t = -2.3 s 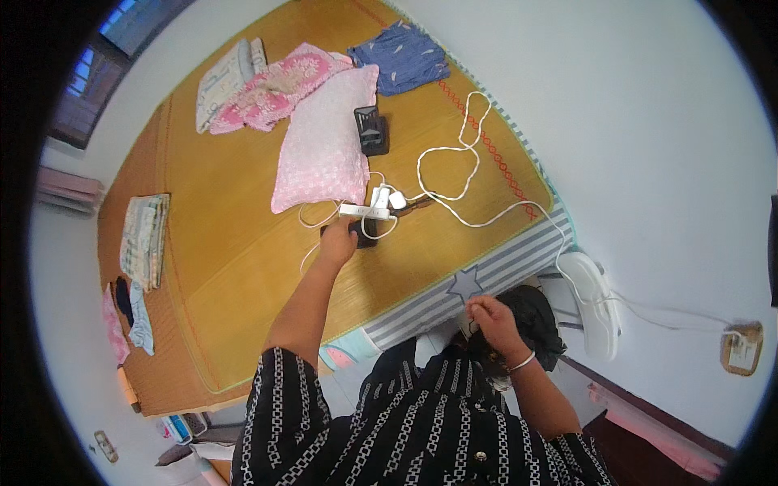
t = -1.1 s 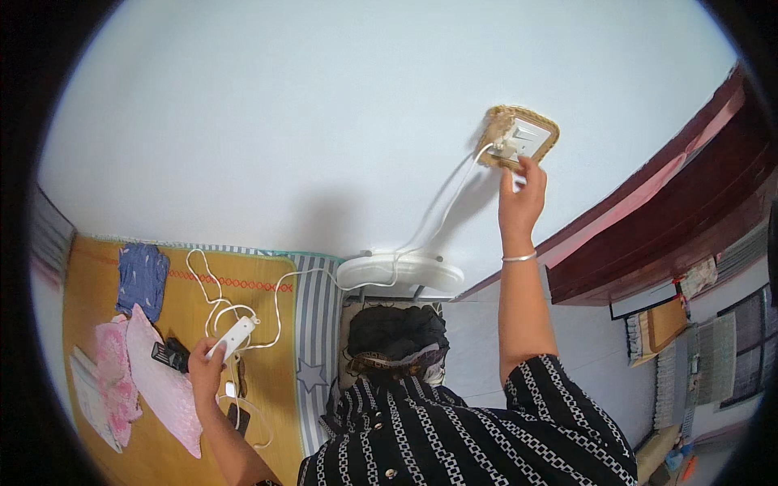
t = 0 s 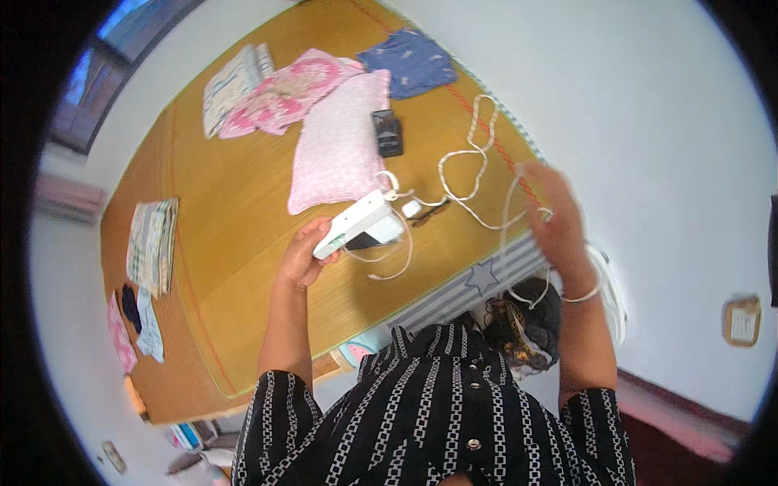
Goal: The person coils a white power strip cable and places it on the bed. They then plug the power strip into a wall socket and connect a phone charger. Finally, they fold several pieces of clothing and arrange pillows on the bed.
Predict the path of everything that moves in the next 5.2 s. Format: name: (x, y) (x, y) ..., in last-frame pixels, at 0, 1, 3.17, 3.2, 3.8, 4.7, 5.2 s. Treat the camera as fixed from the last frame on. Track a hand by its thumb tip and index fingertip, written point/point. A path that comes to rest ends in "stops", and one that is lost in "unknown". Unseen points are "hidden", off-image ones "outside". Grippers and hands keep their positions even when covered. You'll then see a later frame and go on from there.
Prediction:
white power strip with cord: (353, 222) (279, 283) (357, 315) (357, 323) (355, 347) hidden hidden
left hand: (324, 224)/(337, 226) (282, 290)/(293, 280) (318, 328)/(313, 294) (319, 342)/(316, 306) (310, 381)/(306, 294) unknown
right hand: (529, 199)/(528, 170) (349, 251)/(338, 205) (354, 303)/(353, 287) (354, 307)/(357, 291) (349, 285)/(341, 283) (385, 297)/(381, 272) (326, 339)/(313, 317)

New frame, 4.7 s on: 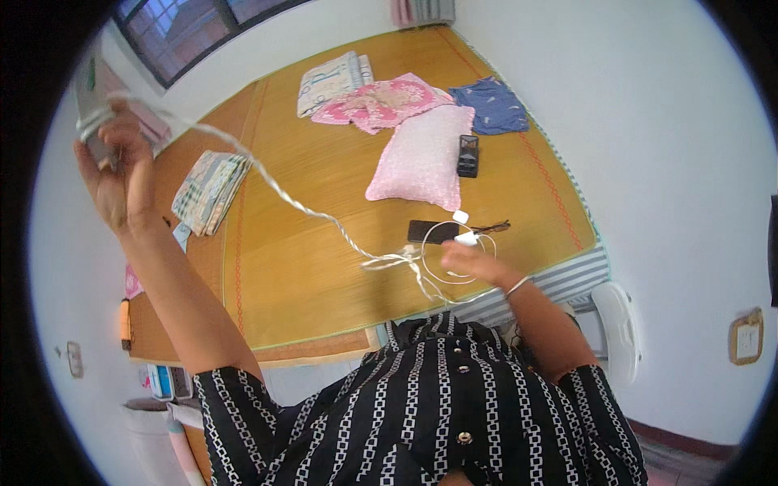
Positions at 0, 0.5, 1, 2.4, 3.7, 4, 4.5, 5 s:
white power strip with cord: (95, 107) (69, 149) (57, 176) (358, 218) (366, 234) (371, 248) (377, 237) (405, 283)
right hand: (445, 262)/(444, 247) (375, 291)/(370, 270) (416, 231)/(410, 235) (386, 264)/(383, 272) (401, 281)/(398, 286) (395, 290)/(394, 283) (394, 299)/(395, 296) (409, 270)/(406, 252)

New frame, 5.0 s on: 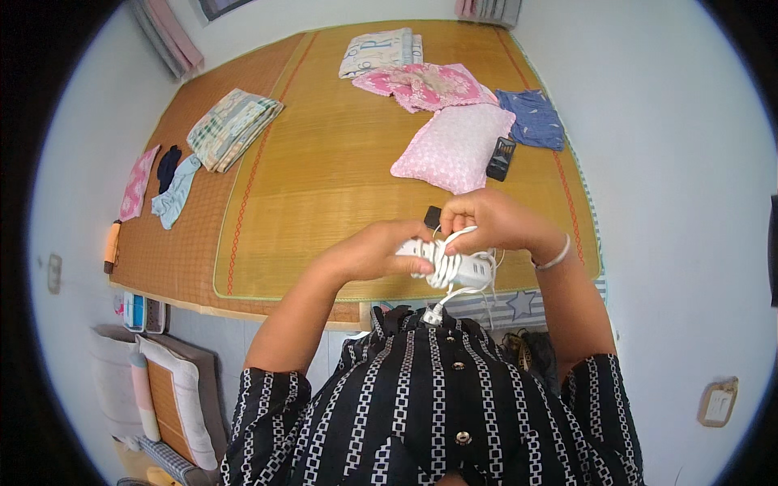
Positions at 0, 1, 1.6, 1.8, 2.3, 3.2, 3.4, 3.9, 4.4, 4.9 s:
white power strip with cord: (445, 264) (198, 135) (226, 118) (235, 135) (276, 112) (233, 125) (211, 114) (404, 69) (270, 14) (224, 60)
left hand: (430, 271)/(428, 244) (177, 164)/(211, 136) (197, 150)/(228, 121) (208, 155)/(234, 135) (244, 128)/(263, 124) (208, 144)/(228, 132) (189, 141)/(214, 122) (354, 59)/(370, 53) (206, 57)/(271, 23) (186, 90)/(220, 72)
right hand: (454, 253)/(452, 234) (516, 239)/(507, 248) (586, 184)/(580, 191) (555, 195)/(553, 202) (564, 173)/(558, 183) (595, 183)/(585, 186) (603, 175)/(592, 178) (472, 303)/(468, 302) (458, 281)/(455, 282) (530, 242)/(533, 247)

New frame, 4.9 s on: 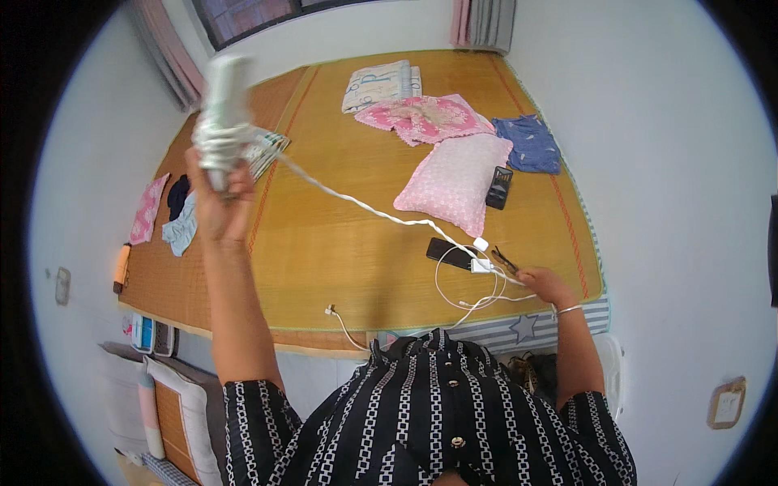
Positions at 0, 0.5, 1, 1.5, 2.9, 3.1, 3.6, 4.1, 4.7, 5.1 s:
white power strip with cord: (224, 125) (400, 184) (438, 262) (441, 292) (415, 300) (422, 308) (396, 248) (396, 291) (405, 402) outside
left hand: (192, 153)/(221, 136) (384, 192)/(376, 167) (416, 273)/(411, 244) (425, 287)/(420, 274) (408, 326)/(406, 280) (420, 330)/(421, 286) (396, 278)/(388, 227) (381, 304)/(400, 275) (395, 418)/(408, 390) outside
right hand: (522, 276)/(526, 281) (422, 281)/(419, 273) (450, 242)/(439, 246) (439, 274)/(435, 262) (434, 285)/(433, 286) (438, 292)/(437, 291) (419, 265)/(414, 279) (438, 312)/(436, 301) (411, 455)/(412, 443) (417, 484)/(413, 477)

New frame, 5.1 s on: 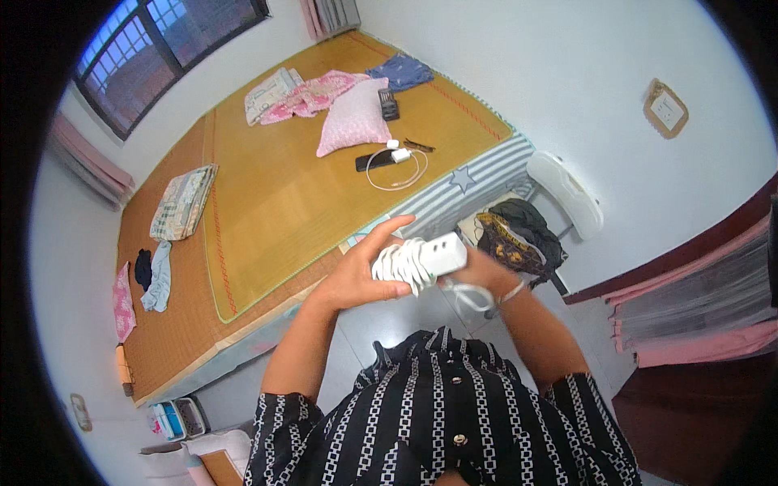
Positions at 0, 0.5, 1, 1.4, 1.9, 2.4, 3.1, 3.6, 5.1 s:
white power strip with cord: (418, 261) (277, 252) (259, 280) (291, 347) (326, 281) (357, 341) (366, 347) (358, 331) (423, 167)
left hand: (409, 291)/(413, 234) (259, 258)/(272, 232) (249, 298)/(250, 257) (272, 394)/(276, 313) (328, 313)/(313, 266) (333, 348)/(343, 313) (339, 323)/(360, 322) (353, 311)/(354, 307) (406, 161)/(419, 168)
right hand: (427, 268)/(421, 270) (397, 317)/(392, 298) (401, 314)/(400, 312) (426, 310)/(427, 309) (365, 351)/(361, 340) (359, 311)/(355, 308) (363, 314)/(367, 310) (357, 337)/(362, 329) (429, 177)/(428, 171)

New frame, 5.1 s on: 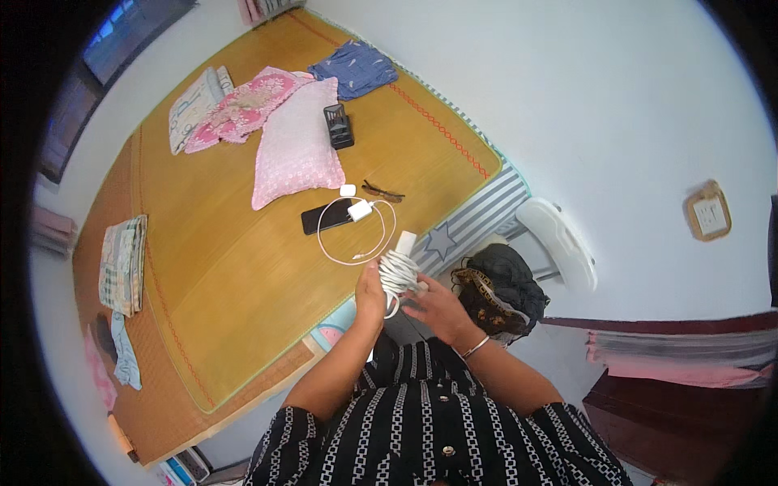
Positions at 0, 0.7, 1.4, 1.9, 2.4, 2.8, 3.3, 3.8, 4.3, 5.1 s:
white power strip with cord: (397, 270) (482, 140) (466, 138) stops
white phone charger with cable: (360, 210) (360, 210) (368, 209) (475, 156) (703, 204) (703, 226) (701, 223) (707, 211) (704, 224) (704, 224)
left hand: (375, 266)/(391, 265) (405, 205)/(404, 205) (371, 225)/(366, 207) (397, 250)/(397, 240) (525, 170)/(519, 165) (611, 179)/(604, 174) (630, 182)/(620, 178) (615, 183)/(612, 181) (427, 231)/(426, 222) (316, 239)/(307, 239)
right hand: (411, 303)/(407, 283) (481, 152)/(490, 132) (448, 169)/(445, 152) (484, 155)/(474, 152) (694, 212)/(692, 209) (691, 234)/(699, 237) (692, 229)/(698, 236) (696, 216)/(705, 224) (424, 223)/(423, 212) (350, 201)/(346, 195)

